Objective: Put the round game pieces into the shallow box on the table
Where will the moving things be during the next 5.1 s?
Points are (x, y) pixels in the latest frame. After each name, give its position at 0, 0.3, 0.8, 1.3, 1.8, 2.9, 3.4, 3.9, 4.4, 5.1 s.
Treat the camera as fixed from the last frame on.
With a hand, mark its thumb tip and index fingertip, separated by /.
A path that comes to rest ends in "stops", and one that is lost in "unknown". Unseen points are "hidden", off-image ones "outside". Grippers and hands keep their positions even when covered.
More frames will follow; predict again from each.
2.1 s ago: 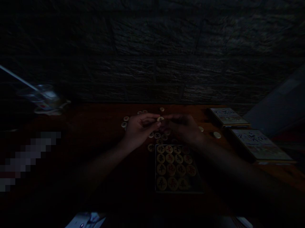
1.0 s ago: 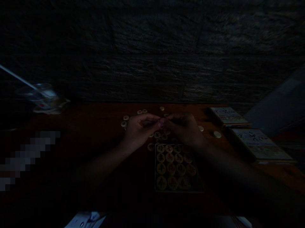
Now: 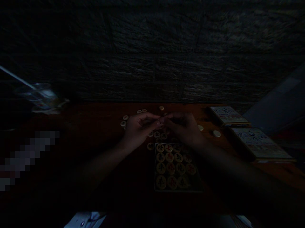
left hand: (163, 122)/(161, 119) (162, 120)/(160, 120) (164, 130)/(162, 123) (163, 121)/(161, 119) (163, 126)/(161, 120) (161, 118)/(161, 115) (165, 125)/(161, 116) (163, 122)/(160, 116) (165, 126)/(163, 118) (162, 121)/(161, 113)
right hand: (160, 120)/(159, 122) (160, 120)/(158, 121) (157, 126)/(161, 126) (159, 120)/(157, 122) (159, 122)/(158, 120) (160, 124)/(159, 117) (160, 122)/(159, 117) (159, 124)/(159, 118) (160, 121)/(160, 121) (160, 121)/(158, 116)

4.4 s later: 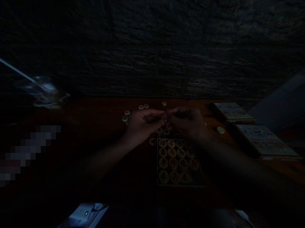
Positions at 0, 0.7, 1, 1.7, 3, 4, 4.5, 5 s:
left hand: (169, 120)/(167, 112) (165, 115)/(164, 107) (165, 115)/(165, 111) (165, 117)/(164, 107) (165, 111)/(166, 117) (165, 112)/(165, 118) (165, 114)/(165, 121) (167, 116)/(166, 119)
right hand: (163, 115)/(163, 115) (163, 115)/(161, 110) (163, 115)/(162, 113) (164, 114)/(161, 109) (162, 122)/(160, 110) (162, 122)/(160, 110) stops

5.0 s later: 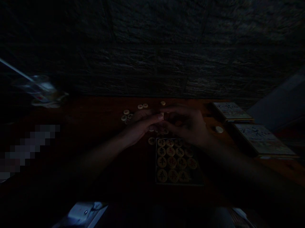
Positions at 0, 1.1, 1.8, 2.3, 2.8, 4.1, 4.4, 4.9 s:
left hand: (165, 116)/(164, 119) (164, 114)/(163, 121) (164, 114)/(163, 118) (164, 114)/(164, 119) (164, 115)/(164, 120) (166, 115)/(166, 116) (165, 115)/(167, 115) (163, 111)/(162, 109)
right hand: (161, 124)/(158, 113) (161, 124)/(157, 111) (161, 124)/(158, 110) (161, 123)/(158, 109) (161, 123)/(159, 111) (162, 122)/(157, 109) (162, 122)/(157, 110) (164, 116)/(160, 108)

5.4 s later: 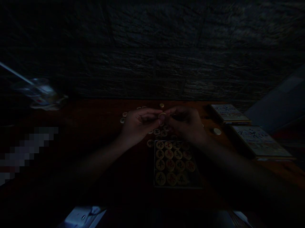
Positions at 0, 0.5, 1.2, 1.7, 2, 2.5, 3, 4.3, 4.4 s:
left hand: (166, 121)/(163, 113) (163, 120)/(164, 115) (162, 116)/(163, 111) (166, 124)/(165, 116) (165, 120)/(163, 115) (162, 118)/(164, 115) stops

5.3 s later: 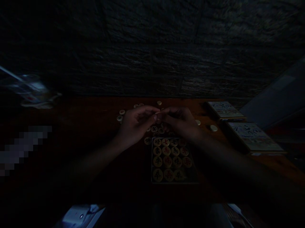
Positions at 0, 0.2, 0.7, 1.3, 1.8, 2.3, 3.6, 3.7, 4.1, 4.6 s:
left hand: (160, 116)/(160, 113) (159, 115)/(160, 112) (161, 119)/(162, 112) (162, 120)/(162, 111) (160, 118)/(162, 112) (156, 112)/(160, 110) stops
right hand: (156, 116)/(156, 118) (155, 118)/(156, 118) (157, 115)/(156, 118) (157, 115)/(157, 115) (157, 115)/(156, 119) (158, 116)/(155, 116) (159, 114)/(155, 112) (157, 116)/(155, 112) (158, 117)/(157, 112) (159, 115)/(156, 107)

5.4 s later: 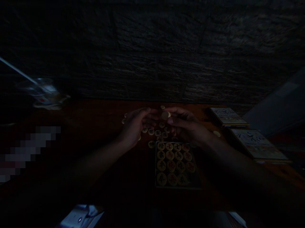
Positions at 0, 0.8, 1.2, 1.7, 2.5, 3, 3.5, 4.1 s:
round wooden Chinese chess piece: (166, 116) (174, 130) (179, 140) hidden hidden (183, 181) stops
left hand: (152, 108)/(157, 113) (171, 126)/(170, 122) (178, 138)/(176, 131) (173, 128)/(175, 131) (171, 128)/(174, 131) (163, 118)/(166, 122) (159, 119)/(162, 123) (148, 112)/(152, 114)
right hand: (167, 121)/(164, 111) (176, 136)/(170, 127) (182, 143)/(174, 140) (197, 177)/(184, 167) (193, 190)/(177, 177) (205, 169)/(193, 169) (197, 110)/(196, 115) (196, 118)/(192, 118)

